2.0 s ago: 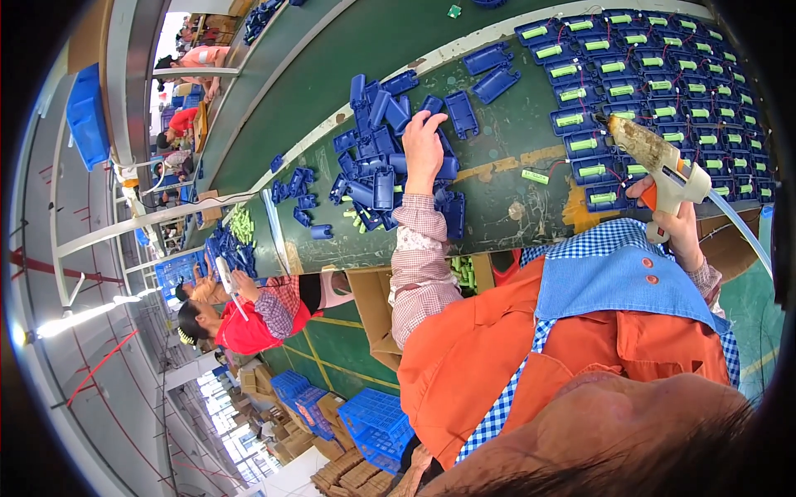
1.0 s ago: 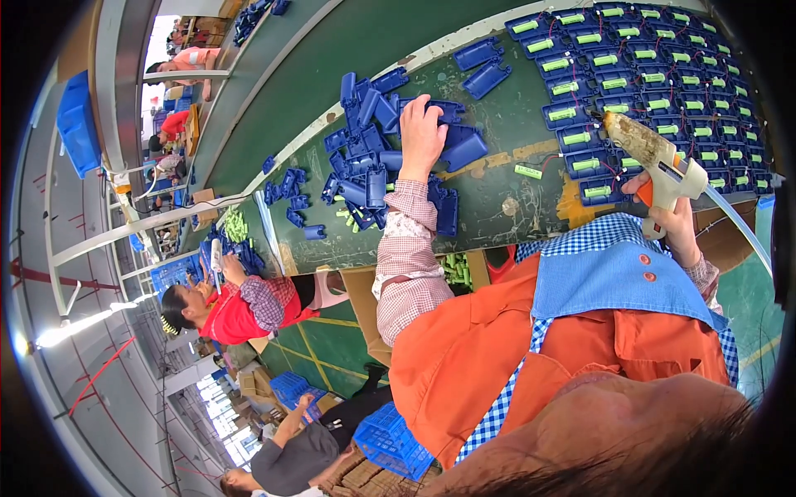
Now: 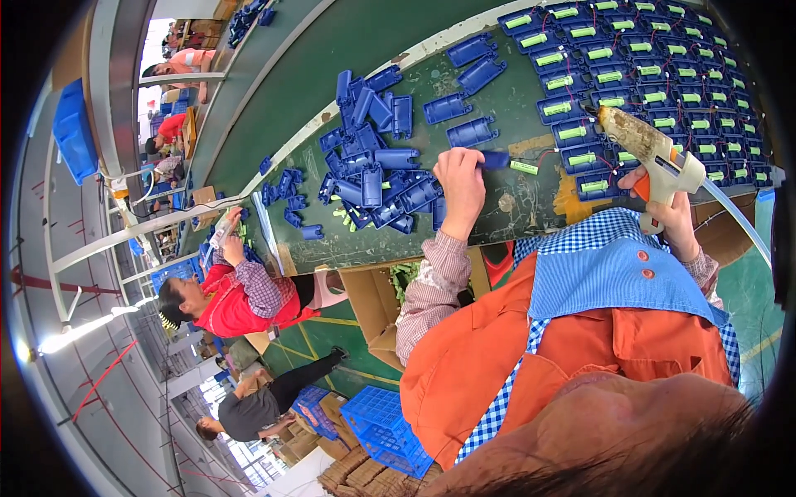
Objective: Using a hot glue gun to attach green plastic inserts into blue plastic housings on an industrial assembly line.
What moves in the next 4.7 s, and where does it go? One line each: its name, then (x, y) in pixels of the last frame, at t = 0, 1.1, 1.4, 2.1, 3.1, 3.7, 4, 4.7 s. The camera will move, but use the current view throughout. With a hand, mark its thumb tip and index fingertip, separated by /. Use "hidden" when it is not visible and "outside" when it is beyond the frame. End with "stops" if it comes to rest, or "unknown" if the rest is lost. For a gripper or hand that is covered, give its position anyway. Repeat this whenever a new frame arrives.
green cylindrical insert with wires: (524, 166) (524, 166) (524, 166) (524, 166) (536, 172) (420, 165) hidden hidden
blue plastic housing: (446, 108) (451, 112) (472, 107) (492, 87) (482, 81) stops
blue plastic housing: (471, 132) (481, 125) (503, 122) (516, 107) (507, 97) stops
blue plastic housing: (490, 160) (492, 157) (492, 157) (509, 133) (502, 124) stops
blue plastic housing: (343, 86) (343, 86) (343, 86) (343, 86) (343, 86) (343, 86) (343, 86) (432, 5)
left hand: (477, 169)/(478, 157) (473, 145)/(462, 121) (491, 143)/(482, 118) (515, 131)/(507, 98) (530, 185)/(537, 172) (421, 170)/(413, 166) (364, 150)/(349, 147) (431, 25)/outside

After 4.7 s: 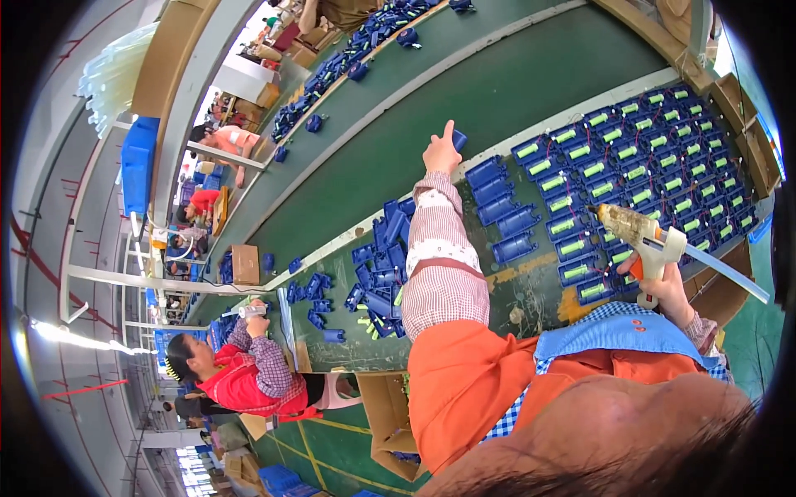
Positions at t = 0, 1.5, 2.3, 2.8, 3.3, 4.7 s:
blue plastic housing: (498, 210) (498, 210) (514, 205) (511, 207) stops
blue plastic housing: (456, 140) (534, 264) (530, 271) stops
blue plastic housing: (414, 206) (414, 206) (414, 206) (414, 206) (411, 206) (443, 192)
left hand: (454, 155)/(449, 125) (540, 272)/(523, 235) (508, 189)/(497, 172) (511, 218)/(491, 199) (416, 210)/(379, 198) (405, 225)/(398, 218)

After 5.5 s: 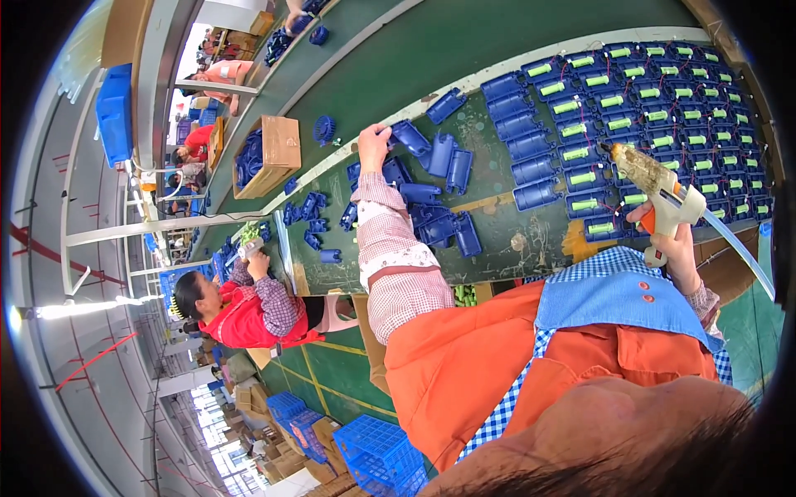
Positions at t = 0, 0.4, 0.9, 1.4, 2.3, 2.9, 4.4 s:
white hot glue gun: (663, 189) (666, 191) (666, 187) (673, 198) (684, 203) (679, 205) (632, 112)
green cylindrical insert with wires: (396, 214) (396, 214) (396, 214) (396, 214) (396, 214) (396, 214) (384, 199)
blue plastic housing: (445, 106) (445, 106) (451, 110) (453, 103) (554, 235) (548, 238) (548, 238)
blue plastic housing: (410, 138) (411, 95) (442, 92) (442, 86) (546, 211) stops
blue plastic housing: (459, 170) (459, 170) (459, 170) (459, 170) (459, 170) (465, 168) (484, 195)
left hand: (389, 130)/(385, 128) (398, 97)/(396, 94) (437, 102)/(434, 93) (438, 104)/(434, 98) (539, 229)/(540, 221) (462, 186)/(462, 179) (389, 208)/(377, 204)
right hand: (654, 236)/(645, 200) (658, 240)/(648, 201) (659, 236)/(647, 197) (661, 245)/(653, 206) (671, 252)/(662, 209) (667, 253)/(658, 210) (655, 181)/(625, 128)

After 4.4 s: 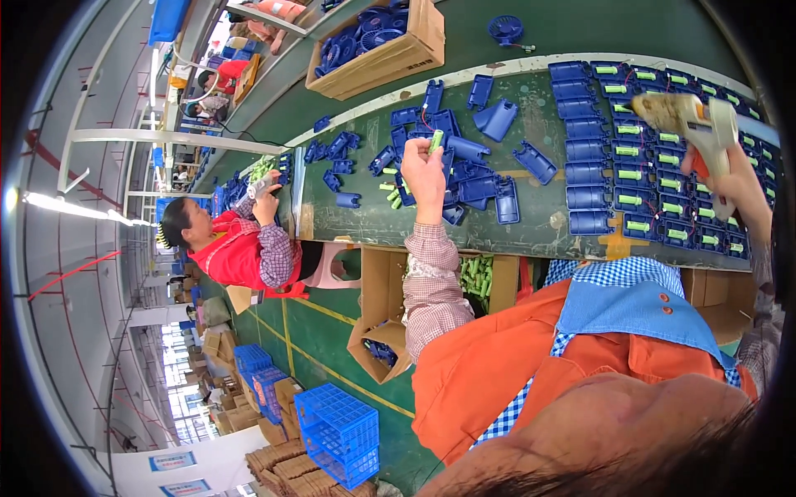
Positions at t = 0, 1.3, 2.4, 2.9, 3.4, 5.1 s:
white hot glue gun: (699, 122) (609, 69) (619, 75) (618, 75) (619, 70) hidden
green cylindrical insert with wires: (435, 142) (553, 78) (571, 72) stops
left hand: (437, 152)/(427, 144) (551, 85)/(550, 83) (567, 79)/(562, 73) (568, 79)/(565, 74) (558, 74)/(552, 62) (578, 126)/(575, 106)
right hand: (709, 184)/(689, 135) (622, 101)/(612, 94) (631, 111)/(628, 105) (629, 110)/(624, 101) (630, 106)/(624, 99) unknown

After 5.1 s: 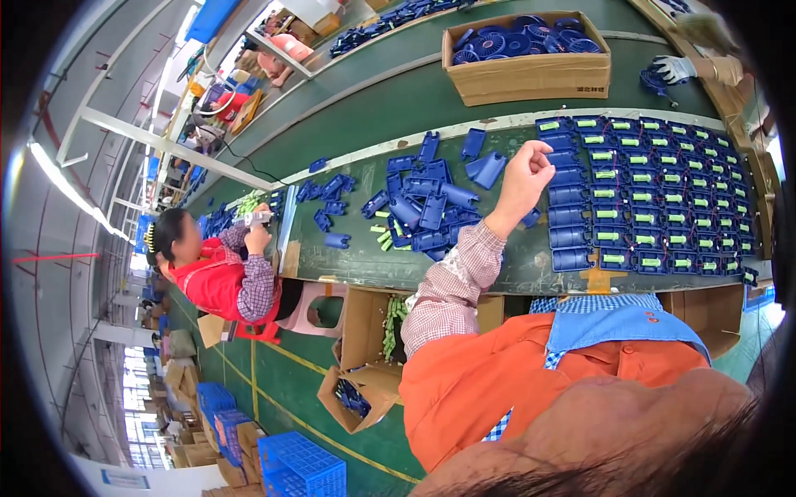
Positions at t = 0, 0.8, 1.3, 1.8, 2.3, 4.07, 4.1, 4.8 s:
white hot glue gun: hidden (619, 155) (615, 156) (605, 159) (606, 159) (624, 133) (624, 134) (595, 144)
green cylindrical insert with wires: hidden hidden (383, 221) (352, 217) (370, 193) (594, 218) (596, 221) (525, 160)
left hand: (553, 172)/(551, 155) (401, 248)/(395, 241) (380, 225)/(381, 216) (354, 220)/(352, 211) (366, 198)/(362, 195) (590, 211)/(586, 204) (591, 213)/(587, 207) (521, 162)/(521, 162)
right hand: (742, 117)/(720, 85) (631, 190)/(613, 163) (630, 192)/(612, 165) (617, 197)/(601, 167) (614, 198)/(601, 166) (636, 178)/(608, 155) (637, 178)/(609, 155) (600, 174)/(590, 166)

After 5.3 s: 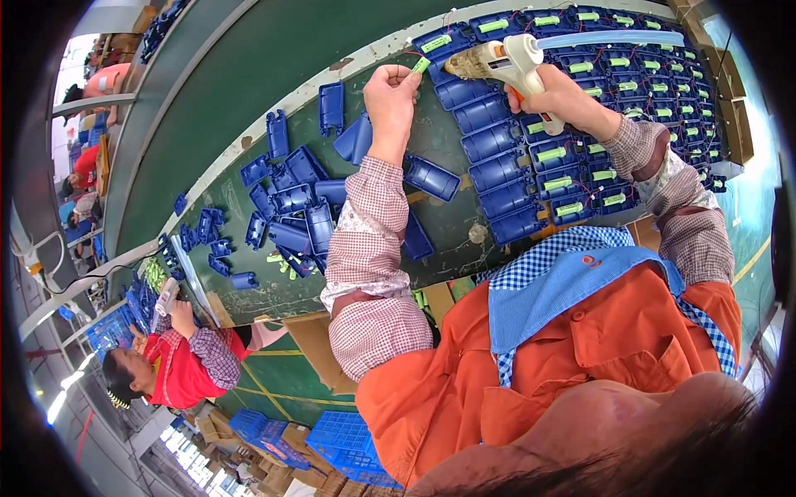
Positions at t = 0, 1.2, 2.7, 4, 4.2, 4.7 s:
white hot glue gun: (507, 62) (531, 62) (521, 61) (536, 63) (533, 58) (541, 67)
green cylindrical insert with wires: (420, 67) (452, 65) (446, 69) stops
green cylindrical insert with wires: hidden hidden hidden (302, 222) (300, 207) (305, 158)
left hand: (417, 73)/(413, 73) (448, 71)/(440, 66) (318, 237)/(312, 230) (289, 215)/(286, 201) (288, 204)/(288, 199) (300, 171)/(299, 172)
right hand: (528, 108)/(514, 96) (545, 112)/(534, 99) (545, 111)/(526, 98) (558, 114)/(536, 94) (556, 107)/(532, 91) (560, 119)/(542, 107)

